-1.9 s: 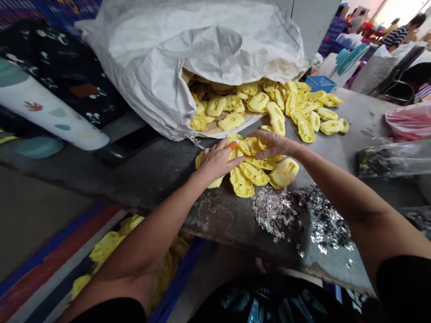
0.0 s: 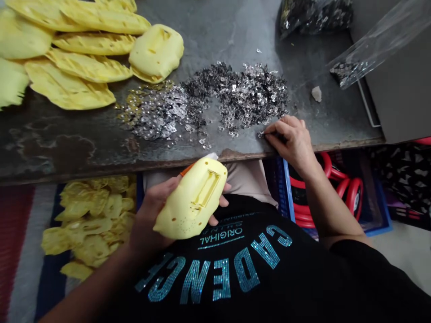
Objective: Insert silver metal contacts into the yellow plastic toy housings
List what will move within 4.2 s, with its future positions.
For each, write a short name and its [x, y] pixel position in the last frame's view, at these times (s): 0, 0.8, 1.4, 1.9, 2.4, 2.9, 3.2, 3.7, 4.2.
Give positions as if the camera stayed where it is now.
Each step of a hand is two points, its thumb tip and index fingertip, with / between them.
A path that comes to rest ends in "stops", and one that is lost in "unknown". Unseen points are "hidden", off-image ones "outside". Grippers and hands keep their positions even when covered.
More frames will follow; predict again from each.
yellow plastic toy housing: [193, 199] [199, 191] [198, 196] [206, 199] [221, 190] hidden hidden hidden hidden
small silver metal contact: hidden hidden hidden hidden [262, 166] [234, 199] [220, 195] [221, 191] [219, 194]
left hand: [174, 175]/[217, 173] [186, 163]/[224, 168] [186, 163]/[224, 172] [197, 183]/[218, 169] [222, 188]/[224, 181] [232, 199]/[231, 201] [223, 197]/[218, 201] [217, 194]/[217, 197] [217, 197]/[213, 206]
right hand: [267, 134]/[263, 136] [278, 143]/[275, 141] [285, 136]/[286, 140] [279, 137]/[278, 141] [260, 164]/[262, 173] [231, 208]/[243, 200] [222, 202]/[226, 195] [208, 207]/[227, 198] [221, 198]/[224, 190]

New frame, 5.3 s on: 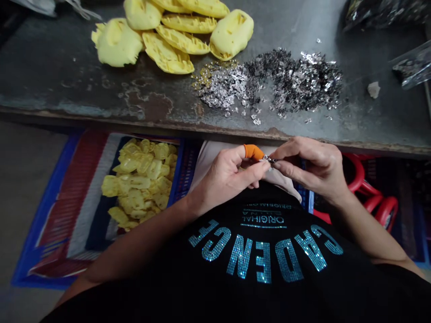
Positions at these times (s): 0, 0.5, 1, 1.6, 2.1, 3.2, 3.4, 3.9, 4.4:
yellow plastic toy housing: hidden [248, 176] [250, 176] [255, 175] [253, 178] [261, 183] [263, 182] [263, 184] [266, 182]
small silver metal contact: [269, 160] [294, 149] [295, 147] [274, 147] [271, 144] [278, 155] [279, 154] [276, 159] [279, 159]
left hand: [268, 165]/[264, 166] [249, 175]/[248, 175] unknown
right hand: [269, 169]/[270, 165] [292, 156]/[296, 155] [292, 157]/[295, 156] [276, 158]/[275, 157] [275, 155]/[272, 151] [288, 166]/[278, 158] [289, 163]/[279, 156] [284, 169]/[272, 164] [290, 168]/[280, 166]

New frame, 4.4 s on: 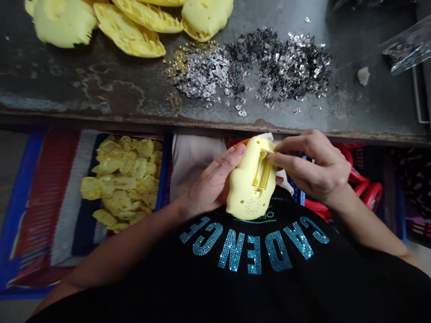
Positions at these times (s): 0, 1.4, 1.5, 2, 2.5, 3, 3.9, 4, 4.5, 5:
yellow plastic toy housing: [252, 179] [256, 173] [258, 177] [279, 179] [273, 175] [173, 138] [226, 154] [232, 155] [246, 160] [247, 165]
small silver metal contact: hidden hidden hidden hidden hidden hidden [237, 132] [244, 140] [264, 153] [265, 151]
left hand: [250, 141]/[268, 148] [261, 155]/[263, 127] [267, 171]/[266, 133] [285, 206]/[303, 162] [251, 191]/[274, 155] [180, 162]/[174, 110] [206, 141]/[237, 126] [214, 143]/[244, 132] [228, 146]/[263, 143] [231, 151]/[262, 152]
right hand: [277, 162]/[267, 160] [269, 154]/[261, 141] [269, 157]/[266, 142] [287, 168]/[298, 144] [275, 157]/[280, 137] [237, 136]/[236, 136] [235, 135]/[241, 139] [242, 141]/[247, 143] [263, 154]/[268, 157] [260, 155]/[264, 155]

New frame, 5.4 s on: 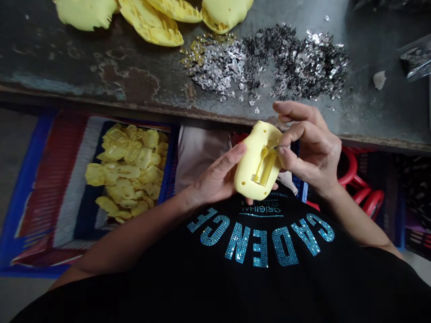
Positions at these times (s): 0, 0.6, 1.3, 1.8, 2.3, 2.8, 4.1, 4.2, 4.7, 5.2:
yellow plastic toy housing: [259, 161] [262, 160] [259, 161] [259, 164] [263, 165] [267, 167] [268, 166] [268, 165] [271, 163] [276, 154]
small silver metal contact: [277, 147] [268, 146] [264, 146] [264, 150] [270, 153] [275, 155] hidden hidden hidden hidden
left hand: [242, 141]/[270, 149] [246, 141]/[276, 140] [247, 147]/[277, 140] [248, 155]/[276, 140] [249, 149]/[277, 142] [254, 152]/[279, 139] [266, 157]/[278, 147] [267, 158]/[272, 140] [279, 170]/[265, 144] [280, 173]/[269, 142]
right hand: [274, 149]/[276, 152] [271, 148]/[270, 150] [276, 161]/[262, 151] [279, 162]/[260, 156] [275, 158]/[270, 152] [276, 156]/[279, 159] [286, 159]/[283, 146] [279, 158]/[280, 136] [272, 161]/[271, 128] [277, 153]/[281, 116]

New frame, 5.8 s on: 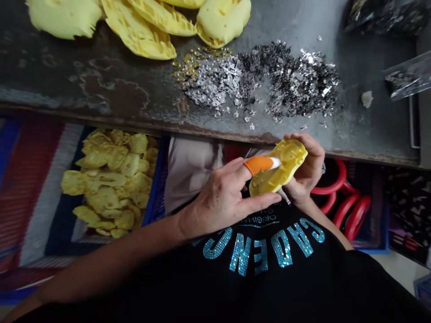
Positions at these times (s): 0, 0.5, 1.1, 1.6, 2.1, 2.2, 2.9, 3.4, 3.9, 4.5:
yellow plastic toy housing: [279, 168] [271, 166] [224, 151] [231, 157] [243, 179] [245, 180] [249, 186] [250, 183] [252, 185] [263, 181]
small silver metal contact: hidden hidden hidden [257, 138] [261, 161] [264, 164] [260, 170] [263, 170] [266, 169] hidden
left hand: [278, 200]/[275, 165] [264, 196]/[264, 171] [213, 136]/[232, 130] [223, 127]/[253, 141] [241, 154]/[268, 155] [243, 156]/[268, 157] [248, 152]/[268, 163] [248, 155]/[269, 159] [247, 163]/[267, 161] [270, 201]/[260, 150]
right hand: [284, 177]/[299, 140] [274, 172]/[290, 141] [269, 117]/[268, 109] [259, 142]/[255, 143] [268, 168]/[265, 167] [272, 171]/[268, 169] [270, 180]/[262, 179] [277, 178]/[264, 179] [271, 188]/[264, 178] [261, 181]/[263, 141]

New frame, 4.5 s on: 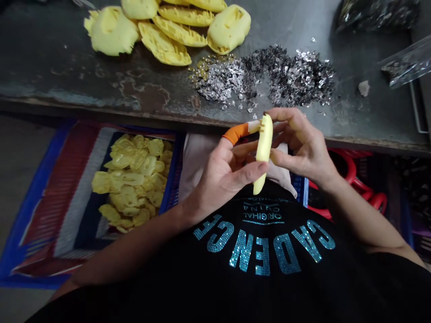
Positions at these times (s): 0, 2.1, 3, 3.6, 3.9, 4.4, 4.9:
yellow plastic toy housing: [180, 32] [272, 155] [259, 135] [254, 136] [251, 145] [253, 146] [259, 143]
small silver metal contact: hidden hidden [302, 113] [278, 127] [277, 129] [276, 132] hidden
right hand: [261, 153]/[262, 120] [272, 160]/[272, 139] [293, 126]/[296, 122] [281, 134]/[279, 131] [282, 138]/[275, 136] [281, 144]/[272, 137] [282, 139]/[278, 126]

